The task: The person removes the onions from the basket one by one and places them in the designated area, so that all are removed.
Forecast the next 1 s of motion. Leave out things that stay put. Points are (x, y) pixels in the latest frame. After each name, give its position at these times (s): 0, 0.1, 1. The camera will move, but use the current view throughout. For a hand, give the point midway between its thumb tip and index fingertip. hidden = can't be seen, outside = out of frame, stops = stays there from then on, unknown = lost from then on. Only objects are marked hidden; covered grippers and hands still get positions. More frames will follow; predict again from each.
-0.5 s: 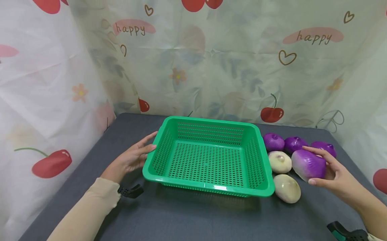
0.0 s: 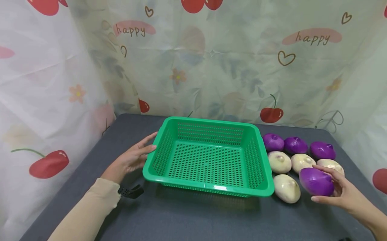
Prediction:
purple onion: (316, 182) (317, 184) (315, 190)

